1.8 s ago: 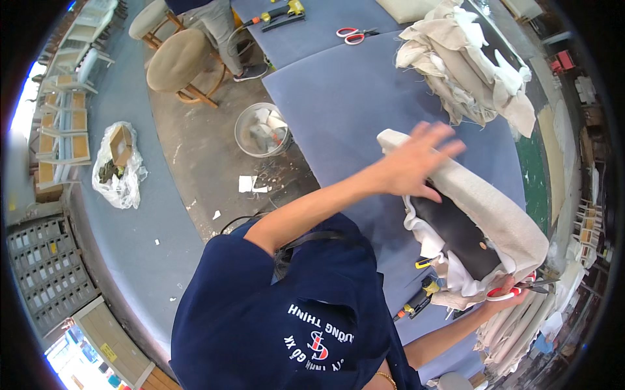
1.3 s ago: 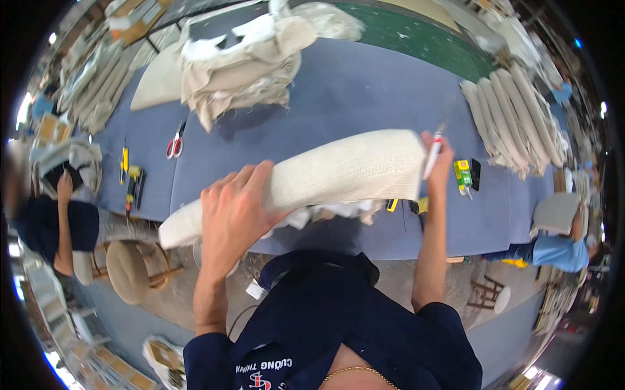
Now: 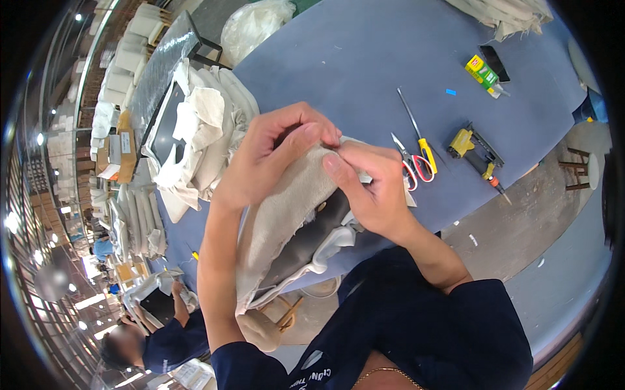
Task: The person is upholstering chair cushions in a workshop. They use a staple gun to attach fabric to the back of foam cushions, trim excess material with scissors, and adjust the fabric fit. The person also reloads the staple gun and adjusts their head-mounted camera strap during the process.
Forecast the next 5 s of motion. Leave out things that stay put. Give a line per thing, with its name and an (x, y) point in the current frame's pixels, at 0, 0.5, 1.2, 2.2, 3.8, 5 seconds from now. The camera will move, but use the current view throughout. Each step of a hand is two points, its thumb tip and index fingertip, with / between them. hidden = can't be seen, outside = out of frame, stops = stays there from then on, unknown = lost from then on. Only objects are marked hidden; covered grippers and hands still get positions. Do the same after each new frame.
beige fabric-covered seat cushion: (293, 224) (301, 186) (305, 221) (304, 191) (297, 218) (296, 231)
yellow pneumatic staple gun: (476, 154) (476, 154) (476, 154) (476, 154) (474, 144) (341, 136)
left hand: (317, 129)/(325, 141) (298, 159)/(303, 142) (304, 155)/(307, 145) (293, 127)/(290, 116) (308, 96)/(295, 92) (285, 102)/(275, 99)
right hand: (327, 161)/(343, 173) (302, 165)/(320, 175) (319, 175)/(319, 165) (311, 150)/(316, 141) (475, 152)/(476, 133) (339, 128)/(340, 118)

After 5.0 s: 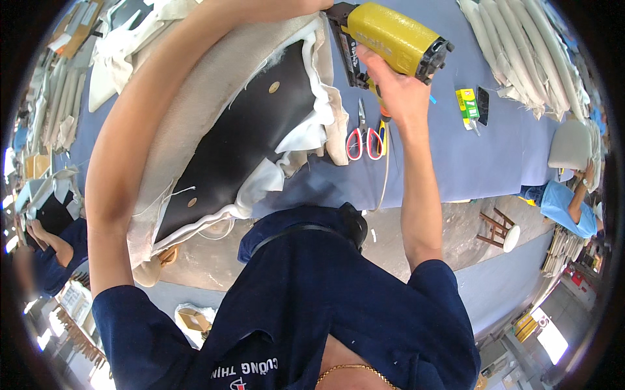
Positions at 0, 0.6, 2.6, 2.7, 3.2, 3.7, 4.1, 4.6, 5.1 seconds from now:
beige fabric-covered seat cushion: (239, 136) (223, 151) (323, 199) (322, 196) (310, 191) (225, 128) (229, 125) (241, 118) (261, 117)
yellow pneumatic staple gun: (389, 47) (429, 139) (431, 169) (431, 169) (431, 169) (431, 169) (432, 151) (517, 213) (510, 84)
yellow-handled screwdriver: (383, 135) (383, 135) hidden (531, 98) (585, 143) (396, 151) stops
left hand: outside (351, 35)/(326, 43) (469, 67)/(467, 113) (469, 65)/(468, 113) (458, 102)/(436, 135) outside outside/(256, 1) outside/(297, 5) (334, 7)/outside
right hand: (358, 50)/(361, 44) (422, 140)/(430, 126) unknown

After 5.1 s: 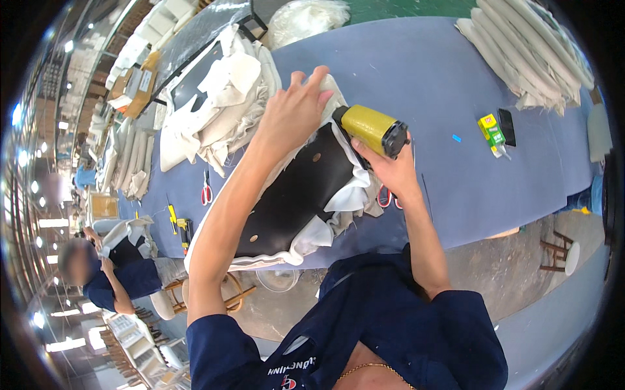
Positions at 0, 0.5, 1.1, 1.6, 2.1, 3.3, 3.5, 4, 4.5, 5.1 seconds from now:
beige fabric-covered seat cushion: (293, 185) (296, 188) (293, 191) (286, 191) (293, 196) (286, 214) (292, 216) (287, 233) (322, 225) (273, 214)
yellow pneumatic staple gun: (371, 132) (390, 140) (376, 189) (351, 186) (363, 183) (334, 216) (344, 215) (347, 269) (300, 335) (295, 238)
left hand: (326, 93)/(321, 74) (327, 111)/(339, 72) (314, 136)/(320, 68) (303, 113)/(291, 97) (307, 134)/(315, 85) (295, 159)/(280, 120) (294, 171)/(297, 120) (308, 196)/(309, 135) (317, 165)/(334, 149) (261, 188)/(251, 150)
right hand: (354, 140)/(359, 131) (357, 143)/(363, 128) (345, 171)/(351, 160) (342, 163)/(349, 155) (339, 171)/(349, 152) (334, 197)/(340, 181) (330, 202)/(334, 185) (346, 227)/(349, 210) (371, 255)/(377, 243) (303, 218)/(305, 199)

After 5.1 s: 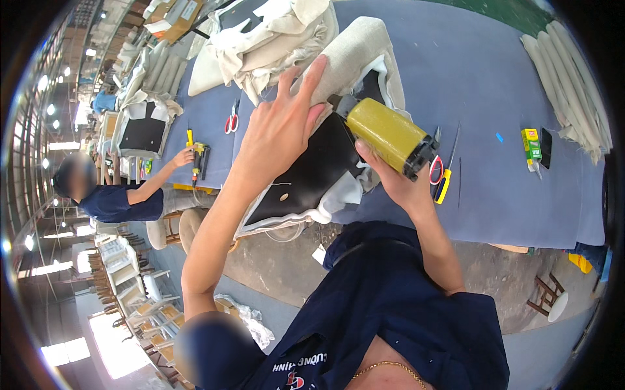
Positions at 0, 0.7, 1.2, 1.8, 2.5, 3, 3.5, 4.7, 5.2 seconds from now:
beige fabric-covered seat cushion: (322, 136) (323, 150) (316, 151) (271, 142) (262, 147) (255, 149) (261, 148) (259, 155) (236, 167)
yellow pneumatic staple gun: (388, 136) (394, 180) (377, 191) (278, 140) (295, 167) (266, 162) (251, 188) (257, 223) (249, 210)
left hand: (317, 106)/(318, 61) (333, 150)/(348, 78) (309, 95)/(336, 96) (247, 139)/(236, 103) (229, 138)/(246, 122) (231, 173)/(221, 150) (236, 188)/(220, 148) (239, 222)/(222, 178) (211, 212)/(215, 194)
right hand: (356, 149)/(362, 130) (370, 187)/(376, 172) (360, 194)/(369, 179) (276, 157)/(287, 144) (291, 181)/(298, 171) (266, 178)/(278, 167) (261, 201)/(264, 187) (267, 236)/(262, 220) (257, 222)/(259, 212)

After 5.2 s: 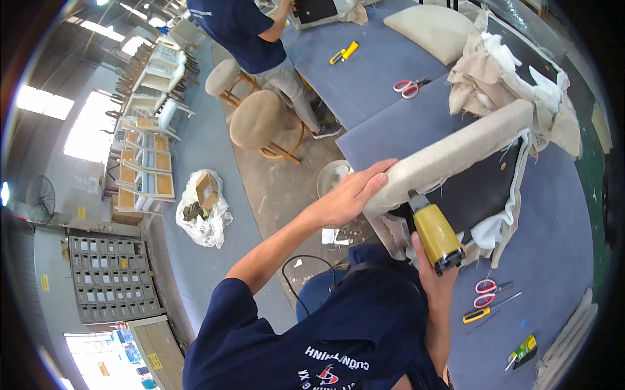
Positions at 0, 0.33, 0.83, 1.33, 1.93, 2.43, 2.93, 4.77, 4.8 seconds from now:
beige fabric-covered seat cushion: (454, 180) (460, 189) (455, 201) (464, 201) (540, 252) (560, 287) (535, 276) (438, 206) (439, 205)
yellow pneumatic staple gun: (436, 234) (428, 241) (403, 260) (422, 270) (501, 323) (497, 330) stops
left hand: (386, 177)/(393, 158) (381, 201)/(404, 167) (375, 218)/(413, 182) (385, 225)/(428, 187) (511, 306)/(517, 301) (559, 240)/(563, 228) (426, 185)/(424, 181) (443, 231)/(453, 206) (442, 233)/(452, 208)
right hand: (413, 236)/(421, 229) (403, 246)/(415, 231) (388, 270)/(402, 252) (403, 273)/(412, 258) (491, 326)/(504, 323) (543, 326)/(559, 332) (581, 303)/(577, 288) (464, 156)/(470, 163) (461, 147)/(467, 154)

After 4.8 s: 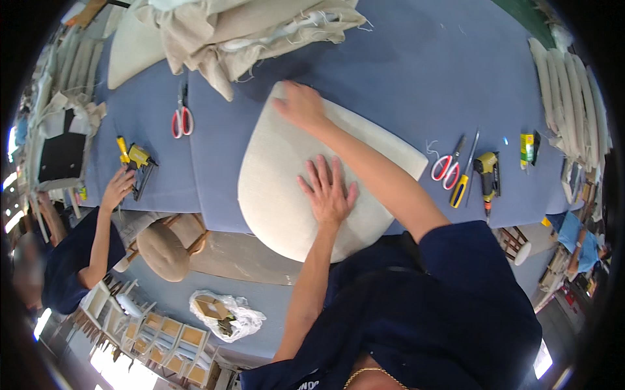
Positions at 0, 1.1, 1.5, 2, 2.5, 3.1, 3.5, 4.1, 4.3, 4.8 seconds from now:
beige fabric-covered seat cushion: (322, 177) (324, 176) (319, 184) (372, 160) (338, 228) (359, 358) (332, 288) (342, 297) (346, 300) (339, 302)
left hand: (354, 186)/(336, 161) (292, 190)/(265, 182) (256, 211)/(246, 215) (336, 198)/(319, 196) (211, 113)/(238, 97) (310, 389)/(362, 329) (260, 183)/(265, 134) (257, 181)/(272, 130) (273, 193)/(291, 140) (239, 230)/(234, 167)
right hand: (276, 103)/(288, 97) (439, 144)/(437, 138) (404, 164)/(399, 159) (453, 140)/(474, 102) (369, 293)/(405, 230) (351, 329)/(394, 299) (338, 331)/(375, 303) (341, 333)/(381, 305) (347, 329)/(389, 298) (348, 324)/(376, 277)

